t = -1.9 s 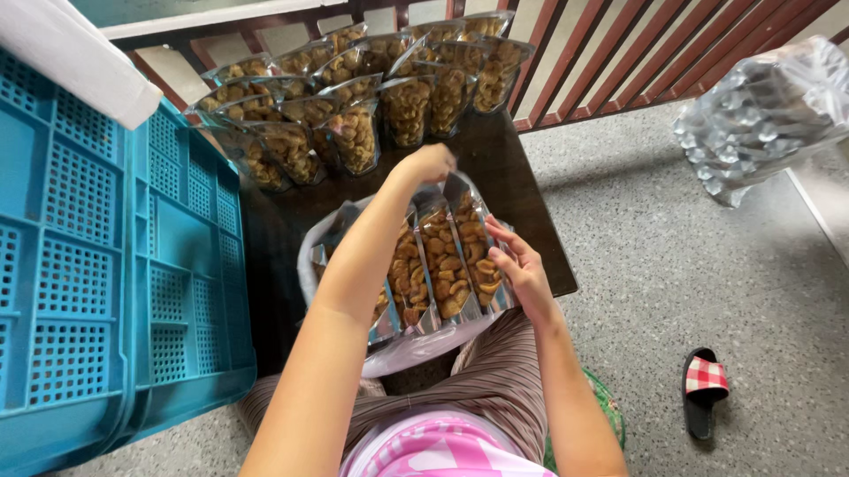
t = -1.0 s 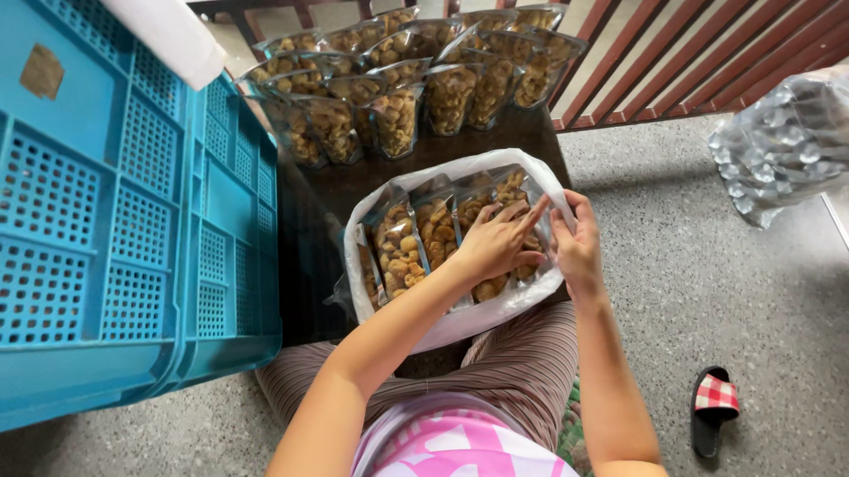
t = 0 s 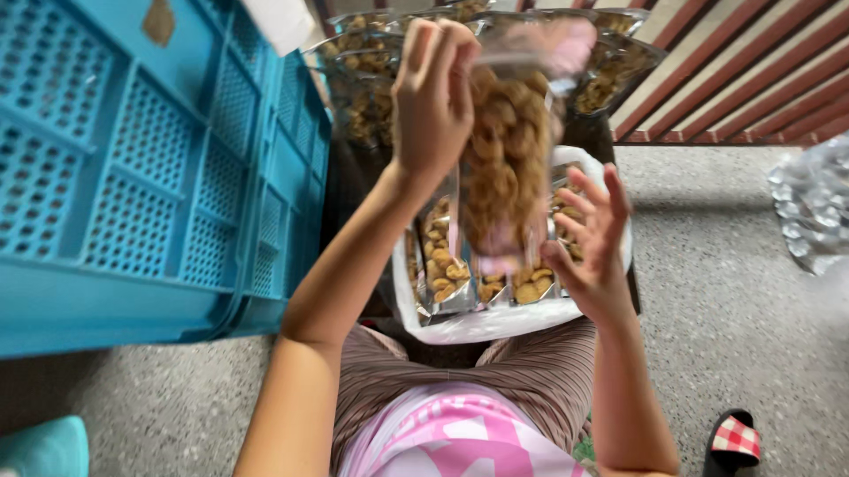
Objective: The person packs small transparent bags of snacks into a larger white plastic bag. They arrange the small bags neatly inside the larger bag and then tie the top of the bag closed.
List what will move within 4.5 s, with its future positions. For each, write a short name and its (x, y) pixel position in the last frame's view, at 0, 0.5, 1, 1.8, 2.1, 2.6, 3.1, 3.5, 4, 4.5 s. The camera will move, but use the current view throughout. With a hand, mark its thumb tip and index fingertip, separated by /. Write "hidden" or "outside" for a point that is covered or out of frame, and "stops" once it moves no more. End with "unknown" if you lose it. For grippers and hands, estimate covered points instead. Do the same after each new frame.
large white plastic bag: (511, 265) (492, 246) (488, 242) (482, 249) (486, 253) (488, 249) (488, 249) (490, 255) (496, 253) (484, 247)
clear snack pouch: (507, 156) (428, 273) (401, 262) (405, 241) stops
left hand: (460, 52)/(464, 53) (387, 222)/(367, 211) (376, 220)/(373, 222) (391, 277)/(385, 275) (400, 264)/(372, 242) (476, 253)/(464, 206) (496, 261)/(491, 210) (521, 283)/(530, 241) (395, 268)/(361, 245) (376, 244)/(373, 243)
right hand: (546, 251)/(611, 171) (416, 295)/(425, 231) (382, 261)/(401, 209) (388, 268)/(401, 219) (411, 266)/(425, 221) (450, 311)/(461, 289) (580, 287)/(621, 272) (594, 306)/(588, 291) (458, 287)/(466, 243) (433, 308)/(390, 264)

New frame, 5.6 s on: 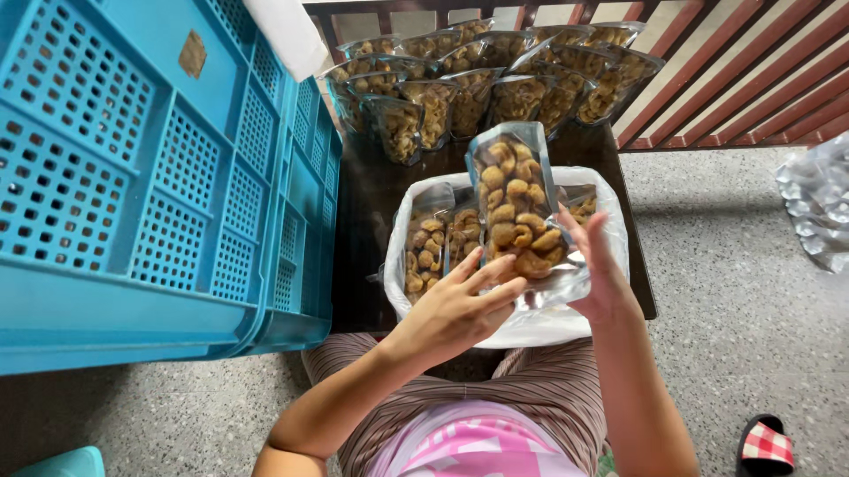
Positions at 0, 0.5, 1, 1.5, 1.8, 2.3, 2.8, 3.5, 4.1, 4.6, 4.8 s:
clear snack pouch: (520, 212) (474, 261) (479, 261) (471, 267) (467, 260) (468, 269) (471, 268) (464, 267) (451, 256) stops
clear snack pouch: (399, 130) (399, 130) (402, 123) (561, 161) (539, 243) (526, 266) (521, 260) (528, 276) (526, 258) (525, 235) (523, 239)
clear snack pouch: (432, 113) (432, 113) (432, 113) (432, 113) (432, 113) (432, 113) (431, 109) (585, 240) (587, 264) (585, 235) (584, 241)
left hand: (503, 314)/(512, 302) (503, 258)/(504, 221) (479, 238)/(488, 211) (479, 246)/(488, 217) (474, 253)/(501, 208) (545, 254)/(535, 215) (531, 235)/(529, 208) (537, 243)/(548, 213) (584, 254)/(596, 233) (592, 262)/(587, 222) (589, 266)/(586, 224)
right hand: (599, 212)/(545, 205) (489, 287)/(503, 232) (411, 110)/(414, 91) (615, 233)/(646, 173) (522, 319)/(575, 268) (563, 248)/(550, 226) (447, 101)/(441, 87) (597, 316)/(644, 285) (622, 138)/(624, 127) (557, 101)/(561, 95) (551, 111)/(557, 78)

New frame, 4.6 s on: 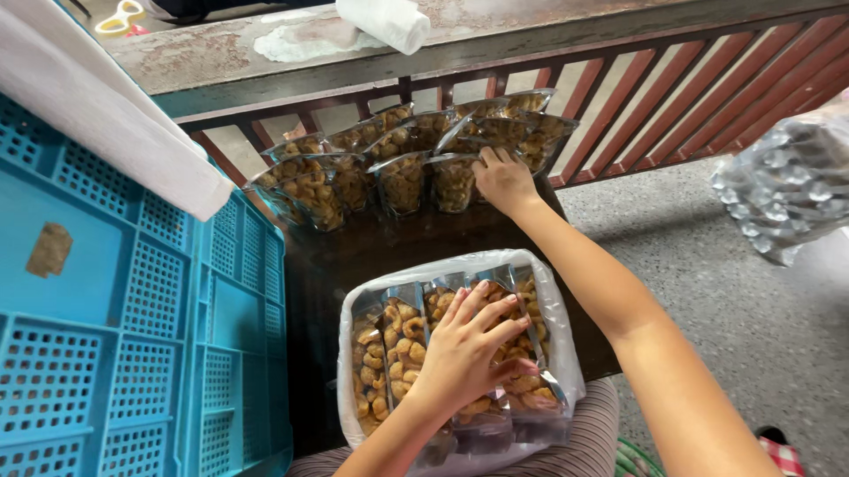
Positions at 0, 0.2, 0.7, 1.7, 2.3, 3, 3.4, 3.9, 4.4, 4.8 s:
large white plastic bag: (458, 355) (458, 355) (458, 355) (458, 355) (454, 361) (456, 350) (489, 374) (474, 369) (474, 371) (481, 381)
clear snack pouch: (460, 355) (459, 359) (459, 370) (459, 414) stops
clear snack pouch: (452, 184) (452, 184) (514, 207) (518, 325) (548, 335) (548, 330) (563, 337) (555, 354) stops
clear snack pouch: (487, 174) (487, 174) (487, 174) (487, 174) (487, 174) (487, 174) (487, 174) (487, 174) (533, 168) (411, 324)
left hand: (535, 370)/(523, 323) (534, 373)/(523, 324) (526, 362)/(536, 330) (494, 240)/(502, 238) (582, 425)/(623, 381) (567, 417)/(593, 384) (583, 439)/(617, 381) (439, 365)/(439, 332) (391, 304)/(381, 272) (363, 318)/(316, 256)
right hand: (481, 175)/(483, 168) (476, 187)/(474, 158) (562, 187)/(569, 194) (540, 417)/(563, 366) (619, 395)/(561, 366) (544, 402)/(548, 395) (644, 416)/(644, 404) (503, 171)/(512, 144) (621, 158)/(618, 166) (514, 332)/(513, 285)

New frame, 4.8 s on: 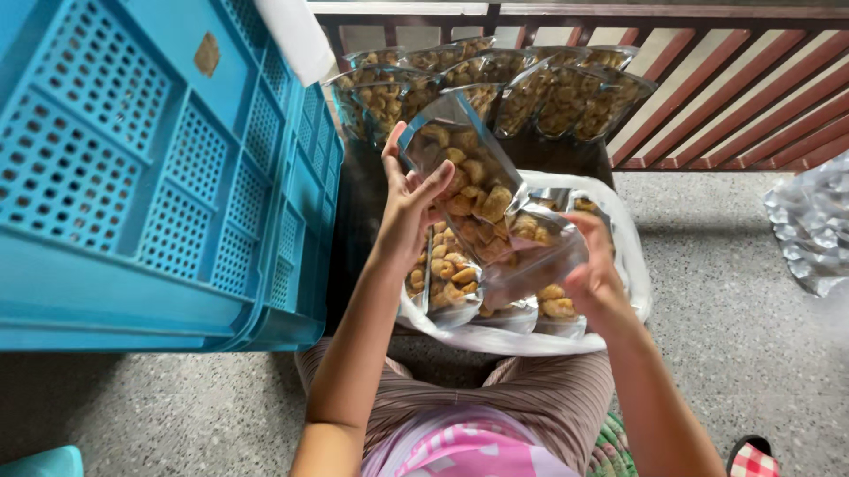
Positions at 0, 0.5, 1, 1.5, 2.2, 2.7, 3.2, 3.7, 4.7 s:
large white plastic bag: (524, 268) (510, 261) (511, 261) (504, 271) (509, 263) (520, 260) (525, 253) (532, 249) (520, 266)
clear snack pouch: (480, 196) (428, 237) (402, 252) (407, 271) (420, 268) (414, 255) stops
left hand: (448, 170)/(403, 129) (402, 206)/(388, 212) (392, 203)/(393, 204) (381, 211)/(382, 206) (482, 287)/(490, 227) (533, 285)/(527, 238) (591, 290)/(617, 276) (403, 235)/(364, 207) (510, 351)/(527, 290)
right hand: (569, 219)/(569, 193) (404, 248)/(428, 191) (388, 245)/(440, 193) (390, 245)/(440, 206) (644, 254)/(637, 262) (663, 236)/(673, 240) (683, 213)/(687, 214) (685, 193)/(715, 176) (566, 298)/(561, 284)

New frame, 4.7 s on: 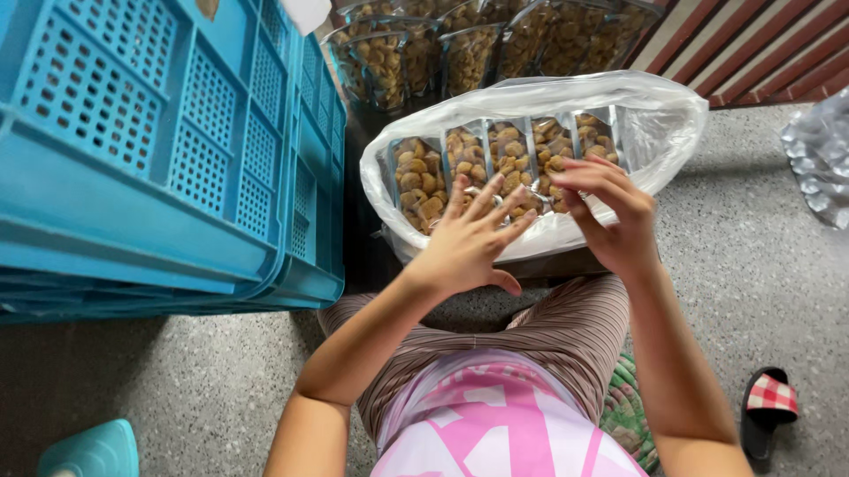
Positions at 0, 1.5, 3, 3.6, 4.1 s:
large white plastic bag: (524, 170) (510, 139) (535, 163) (508, 170) (527, 178)
clear snack pouch: (468, 60) (468, 60) (468, 60) (464, 41) (547, 147)
left hand: (519, 260)/(533, 199) (496, 158)/(509, 158) (500, 131)/(504, 101) (423, 113)/(420, 84) (410, 194)/(408, 141)
right hand: (571, 196)/(565, 181) (493, 262)/(501, 220) (593, 25)/(583, 19) (482, 3)/outside (555, 57)/(527, 55)

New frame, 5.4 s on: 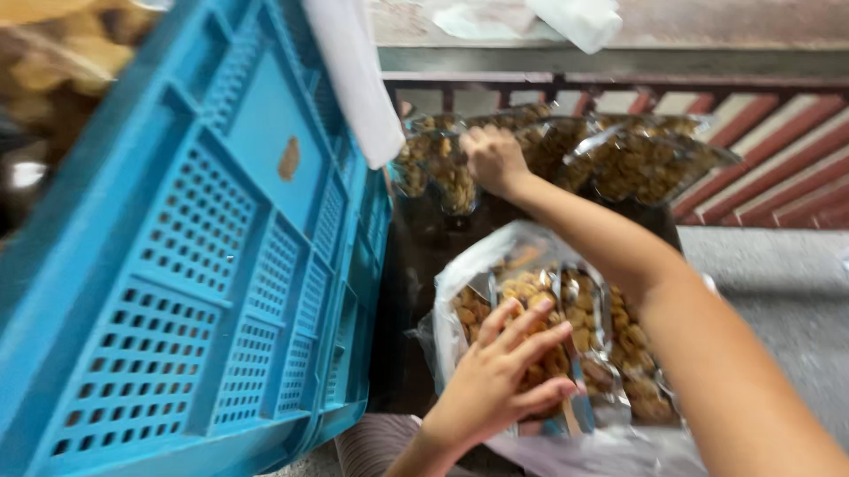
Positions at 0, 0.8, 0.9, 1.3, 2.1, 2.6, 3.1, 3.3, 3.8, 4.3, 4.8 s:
clear snack pouch: (454, 179) (608, 372) (609, 368) (609, 363) (623, 349) (620, 362) (617, 354) (615, 346) (622, 339) (618, 340) (610, 362)
clear snack pouch: (677, 168) (677, 168) (677, 168) (665, 175) (788, 217) (710, 374) (684, 379) (686, 381) (695, 376) (689, 375) (672, 380)
clear snack pouch: (624, 167) (624, 167) (624, 167) (624, 167) (624, 167) (624, 167) (624, 167) (624, 167) (678, 187) outside (726, 362)
left hand: (569, 391)/(566, 330) (622, 419)/(637, 361) (635, 436)/(650, 372) (633, 444)/(652, 380) (632, 408)/(637, 348) (622, 416)/(630, 360) (698, 423)/(729, 364) (692, 420)/(721, 367) (705, 416)/(731, 364) (712, 433)/(720, 362) (704, 262)/(716, 262)
right hand: (478, 154)/(470, 144) (601, 272)/(592, 262) (603, 266)/(597, 256) (672, 165)/(684, 142) outside (743, 273)/(736, 276) (686, 259)/(664, 246) (715, 198)/(730, 181) (706, 177)/(708, 174) outside (722, 266)/(744, 253)

